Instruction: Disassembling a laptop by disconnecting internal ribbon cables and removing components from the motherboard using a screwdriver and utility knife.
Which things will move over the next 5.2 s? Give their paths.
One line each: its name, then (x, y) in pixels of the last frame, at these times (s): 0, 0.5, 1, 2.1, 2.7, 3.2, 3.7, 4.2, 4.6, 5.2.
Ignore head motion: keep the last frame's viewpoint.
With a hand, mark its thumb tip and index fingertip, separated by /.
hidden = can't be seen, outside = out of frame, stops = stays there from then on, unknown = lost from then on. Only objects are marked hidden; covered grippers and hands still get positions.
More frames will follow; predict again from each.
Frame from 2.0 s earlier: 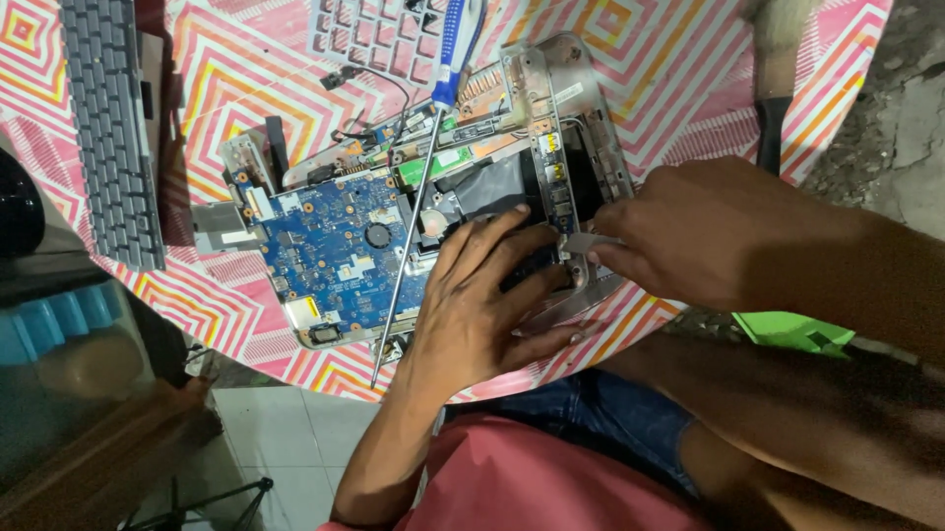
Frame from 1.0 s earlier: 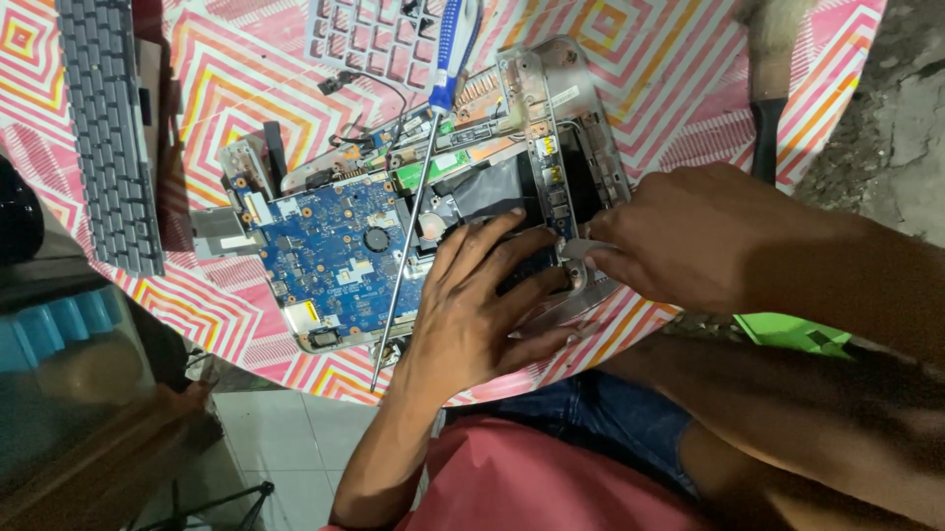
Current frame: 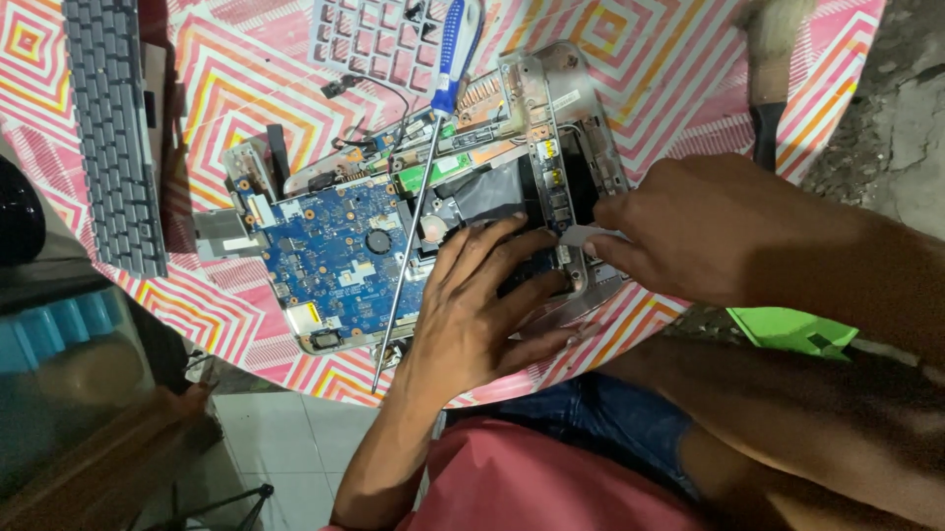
yellow and black utility knife: (583, 236) (583, 238) (580, 240) (581, 240) (580, 241) (580, 246) (582, 251) stops
right hand: (595, 249)/(629, 243) (593, 250)/(633, 248) (591, 256)/(628, 249) (589, 254)/(627, 252) (590, 255)/(627, 250) (591, 258)/(626, 253) (590, 264)/(632, 267) (595, 265)/(623, 259) (594, 267)/(610, 259) (590, 269)/(609, 257)

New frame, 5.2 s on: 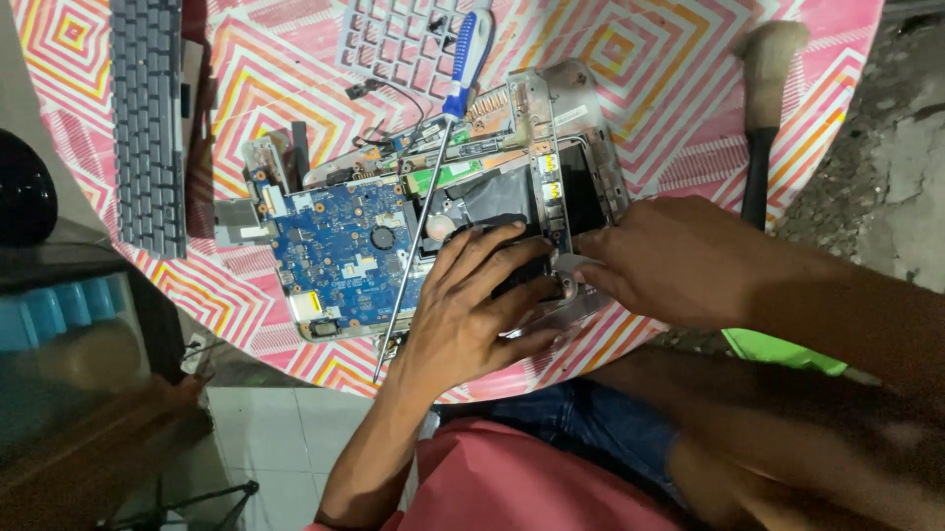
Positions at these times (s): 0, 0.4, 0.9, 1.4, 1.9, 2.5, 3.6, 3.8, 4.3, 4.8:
left hand: (565, 328)/(554, 288) (552, 342)/(543, 295) (549, 344)/(541, 293) (549, 342)/(538, 291) (550, 341)/(537, 293) stops
right hand: (585, 275)/(603, 265) (610, 267)/(636, 254) (618, 290)/(571, 247) (619, 295)/(571, 247) (617, 293)/(566, 247) (624, 297)/(567, 237) (619, 279)/(571, 235) stops

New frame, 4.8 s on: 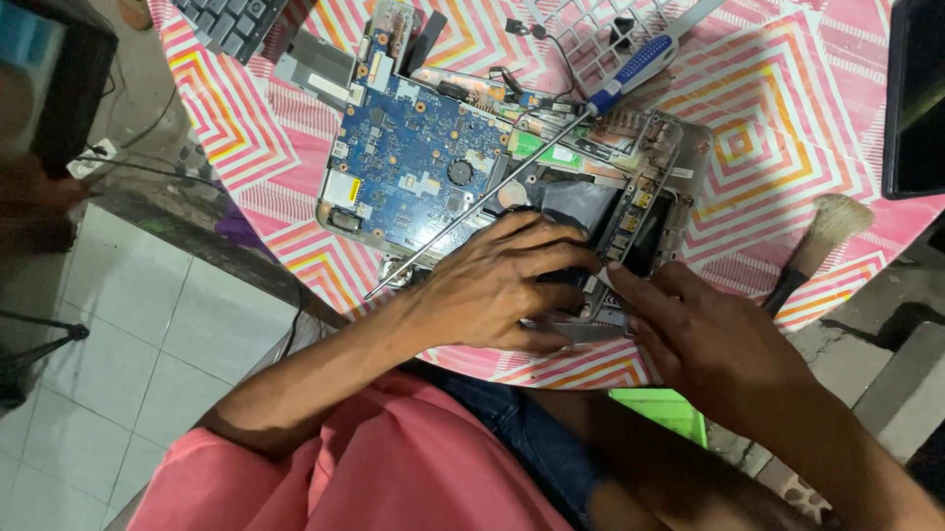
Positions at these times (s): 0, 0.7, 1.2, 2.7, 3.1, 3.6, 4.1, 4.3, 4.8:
yellow and black utility knife: (610, 279) (616, 285) (609, 291) (706, 342) (716, 343) (725, 348) (728, 346) (725, 347) (718, 349)
right hand: (635, 330)/(613, 274) (643, 333)/(612, 274) (633, 334)/(601, 288) (647, 353)/(607, 277) (655, 336)/(617, 273) (644, 344)/(612, 284) (658, 343)/(612, 277) (630, 345)/(612, 279) (629, 337)/(613, 288)

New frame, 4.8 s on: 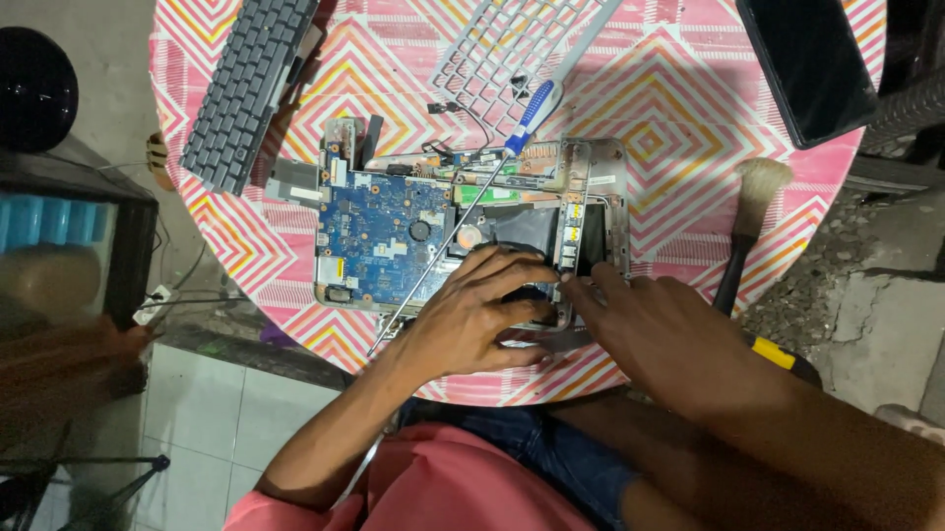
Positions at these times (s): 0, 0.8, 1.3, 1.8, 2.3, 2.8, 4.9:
yellow and black utility knife: (681, 323) (631, 297) (625, 325) (629, 345) (631, 349) (636, 346) (653, 239)
left hand: (551, 353)/(546, 318) (552, 352)/(545, 313) (556, 352)/(561, 291) (553, 346)/(553, 285) (551, 346)/(555, 275) (549, 341)/(549, 270) unknown
right hand: (601, 333)/(575, 293) (603, 312)/(590, 265) (601, 340)/(575, 297) (609, 358)/(562, 318) (613, 360)/(553, 313) (589, 359)/(554, 313) (662, 194)/(676, 146)

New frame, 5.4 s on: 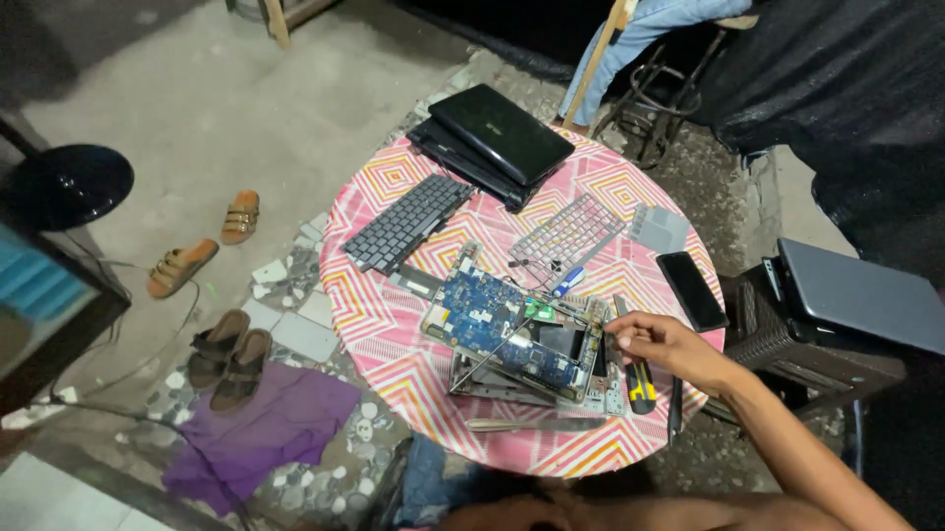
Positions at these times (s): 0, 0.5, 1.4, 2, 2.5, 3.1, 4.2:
long screwdriver with blue and white handle: (523, 324) (523, 324) (523, 324) (523, 324) (523, 324) (566, 298) (646, 258)
right hand: (620, 340)/(606, 334) (629, 349)/(614, 342) (629, 336)/(640, 331) (609, 360)/(601, 355) (606, 327)/(608, 332) (554, 295)/(550, 303) (648, 258)/(648, 258)

